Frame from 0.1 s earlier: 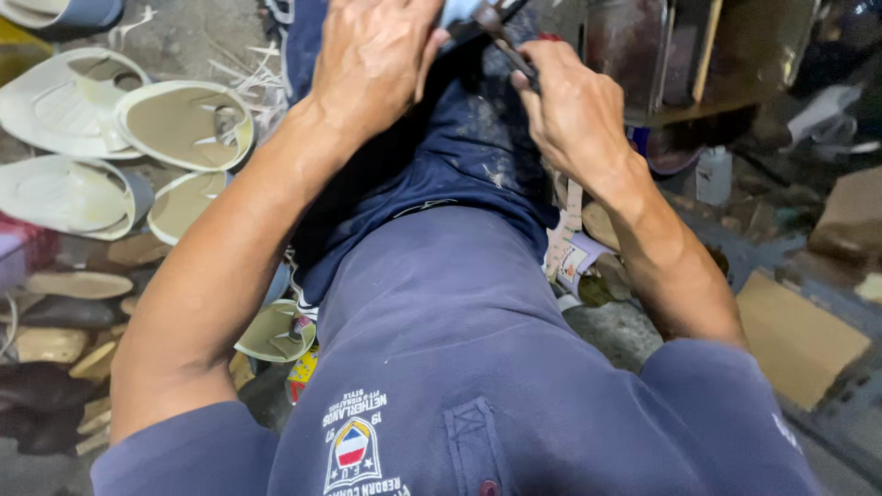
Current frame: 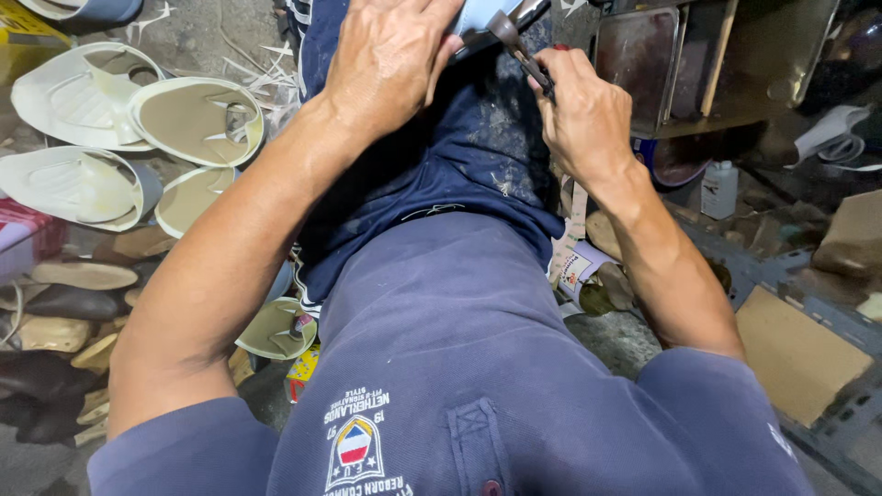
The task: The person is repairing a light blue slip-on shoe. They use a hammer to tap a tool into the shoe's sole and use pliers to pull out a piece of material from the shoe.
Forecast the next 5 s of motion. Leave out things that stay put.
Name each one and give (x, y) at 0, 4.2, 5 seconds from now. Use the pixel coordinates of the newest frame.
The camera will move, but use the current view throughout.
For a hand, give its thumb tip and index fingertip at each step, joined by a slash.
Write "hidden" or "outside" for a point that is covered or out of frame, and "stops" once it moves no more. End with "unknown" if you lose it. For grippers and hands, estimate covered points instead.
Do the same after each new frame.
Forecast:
light blue slip-on shoe: (475, 17) (470, 6) (460, 6)
metal pincer pliers: (528, 61) (497, 162) (497, 162)
left hand: (457, 46)/(454, 12) (476, 29)/outside (471, 21)/outside
right hand: (538, 78)/(541, 62) outside (552, 11)/outside

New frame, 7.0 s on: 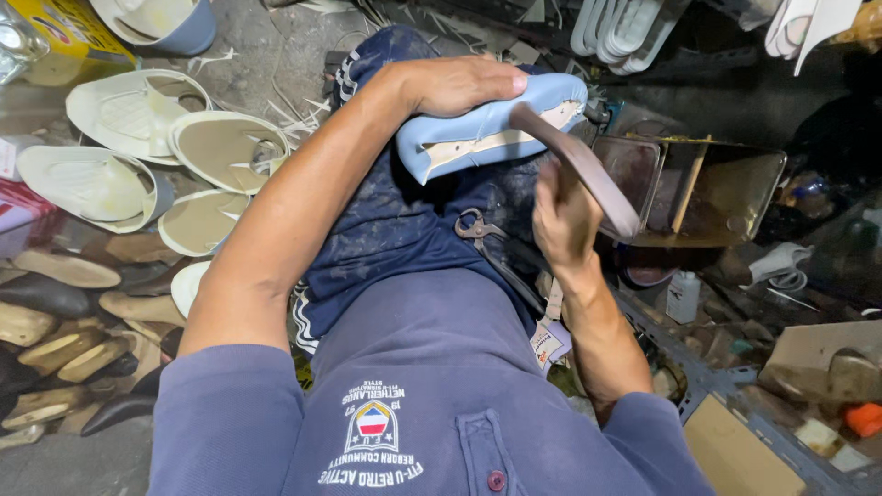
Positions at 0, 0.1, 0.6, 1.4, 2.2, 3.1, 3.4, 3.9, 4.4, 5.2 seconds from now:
light blue slip-on shoe: (491, 128) (490, 126) (504, 152) (501, 156) (501, 151) (499, 139) (507, 132) (511, 138) (511, 142) (523, 137)
cobbler's hammer with wooden handle: (576, 165) (591, 151) (646, 176) (510, 211) (637, 212) (474, 212) (546, 250) (608, 143) (589, 126) (600, 209)
left hand: (521, 86)/(523, 101) (518, 85)/(526, 99) (516, 117)/(533, 110) (469, 90)/(504, 68) (465, 186)/(460, 151) (450, 191)/(408, 104) (491, 175)/(481, 110) (516, 182)/(504, 142) (522, 181)/(504, 140) (525, 154)/(503, 118)
right hand: (545, 163)/(549, 142) (564, 159)/(572, 139) (610, 187)/(604, 186) (500, 215)/(496, 194) (606, 232)/(595, 230) (468, 232)/(465, 204) (526, 257)/(517, 228) (580, 161)/(594, 129) (572, 146)/(571, 139) (578, 209)/(564, 189)

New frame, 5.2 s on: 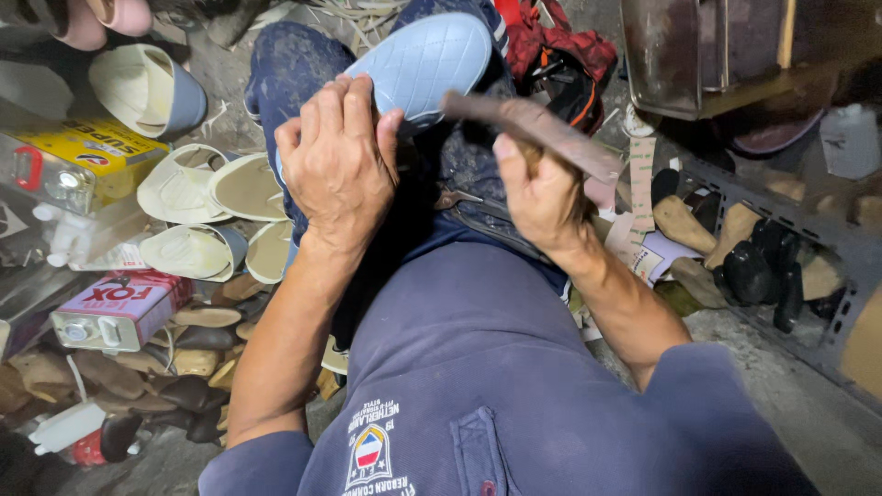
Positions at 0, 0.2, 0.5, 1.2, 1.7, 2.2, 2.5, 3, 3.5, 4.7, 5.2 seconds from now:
light blue slip-on shoe: (393, 91) (393, 92) (392, 94) (391, 93) (394, 93) (388, 100) (395, 99) (394, 89) (397, 88) (392, 102) (347, 71)
cobbler's hammer with wooden handle: (532, 130) (516, 110) (518, 98) (513, 141) (519, 109) (532, 111) outside outside (624, 50) hidden outside
left hand: (397, 112)/(364, 79) (403, 116)/(368, 85) (409, 130)/(365, 93) (416, 130)/(367, 85) (424, 125)/(370, 83) (422, 129)/(374, 85) (424, 137)/(375, 92) (427, 128)/(379, 89) (421, 121)/(365, 79) (430, 151)/(423, 140) (279, 64)/(341, 1)
right hand: (499, 143)/(481, 122) (489, 129)/(495, 103) (492, 123)/(504, 99) (490, 149)/(493, 122) (504, 117)/(494, 84) (493, 106)/(510, 96) (582, 15)/(612, 59) outside/(583, 55) (588, 73)/(577, 116) unknown

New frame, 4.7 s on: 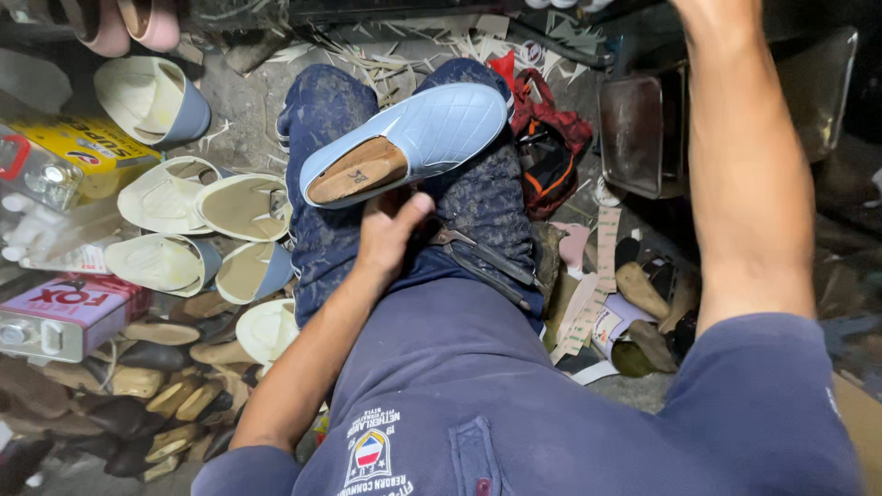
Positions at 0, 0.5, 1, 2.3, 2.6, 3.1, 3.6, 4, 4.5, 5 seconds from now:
light blue slip-on shoe: (405, 146) (374, 115) (379, 136) (381, 108) (382, 113) (384, 113) (388, 116) (297, 138) (375, 157) (378, 155)
metal pincer pliers: (477, 256) (477, 256) (533, 250) (497, 195) stops
left hand: (434, 194)/(427, 182) (315, 99)/(379, 58) (306, 129)/(392, 90) (310, 104)/(391, 71) (304, 106)/(395, 71) (303, 106)/(397, 70) (323, 102)/(401, 67) (214, 136)/(293, 85) (306, 141)/(405, 102) (322, 141)/(408, 120)

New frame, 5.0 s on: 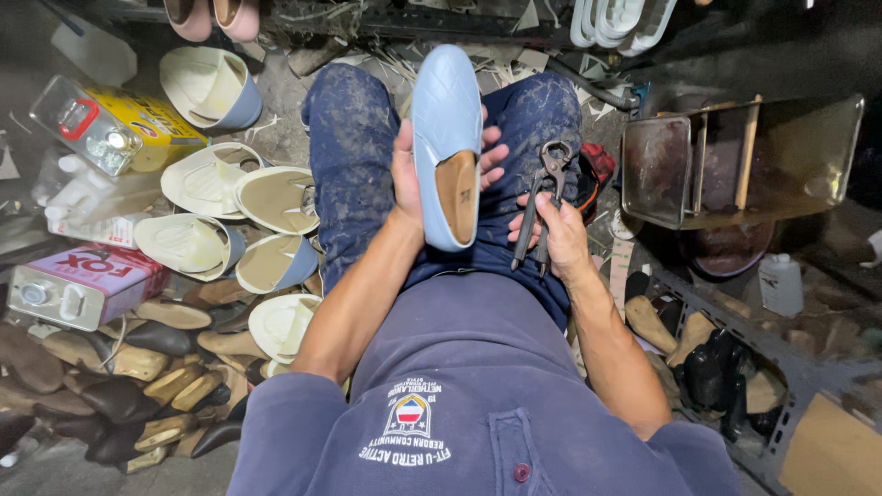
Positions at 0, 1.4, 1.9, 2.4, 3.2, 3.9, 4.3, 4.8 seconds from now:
light blue slip-on shoe: (448, 146) (478, 141) (512, 128) (513, 120) (529, 129) (498, 143) (533, 134) (494, 146)
metal pincer pliers: (544, 200) (559, 174) (570, 152) (585, 140) (585, 171) (569, 150) (597, 172) (548, 175)
left hand: (400, 127)/(479, 118) (454, 114)/(445, 112) (513, 149)/(511, 87) (524, 149)/(514, 90) (520, 161)/(524, 100) (508, 71)/(519, 96) (526, 84)/(532, 108) (494, 75)/(510, 105)
right hand: (539, 198)/(522, 200) (547, 209)/(543, 188) (577, 183)/(545, 171) (592, 164)/(589, 188) (595, 203)/(604, 202) (575, 178)/(542, 193) (590, 196)/(603, 214) (543, 196)/(535, 201)

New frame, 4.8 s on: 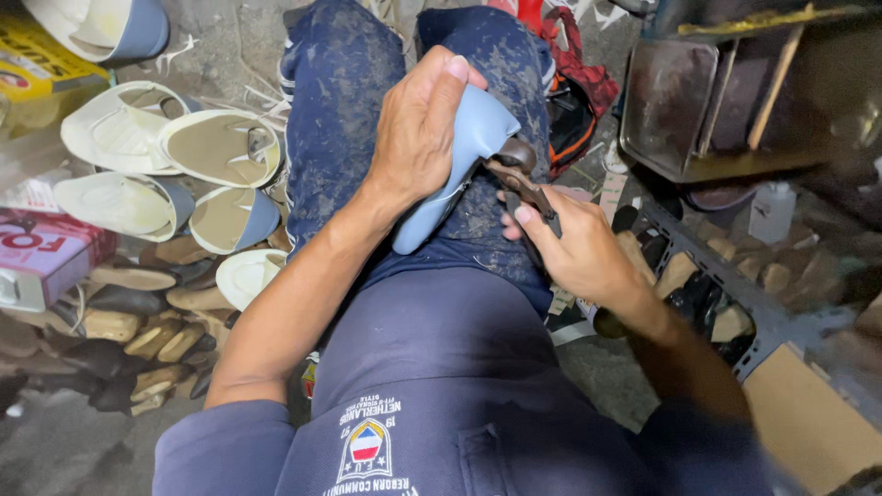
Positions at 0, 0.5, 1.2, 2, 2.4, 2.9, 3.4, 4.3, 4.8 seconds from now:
light blue slip-on shoe: (458, 158) (455, 156) (453, 145) (464, 133) (462, 137) (452, 140) (425, 171) (419, 182) (427, 187)
metal pincer pliers: (528, 193) (525, 186) (513, 197) (503, 200) (502, 203) (494, 249) stops
cobbler's hammer with wooden handle: hidden hidden hidden hidden hidden hidden hidden (515, 163) (574, 210)
left hand: (453, 63)/(480, 90) (443, 63)/(472, 86) (462, 144)/(456, 88) (464, 138)/(475, 93) (460, 141)/(471, 102) (466, 123)/(465, 79) (445, 111)/(446, 63) (445, 124)/(446, 68) (449, 139)/(446, 70)
right hand: (521, 210)/(513, 207) (526, 211)/(518, 186) (515, 214)/(508, 186) (526, 224)/(522, 186) (508, 216)/(508, 220) (581, 125)/(576, 102) outside/(614, 13) (502, 160)/(489, 144) (524, 218)/(505, 164)

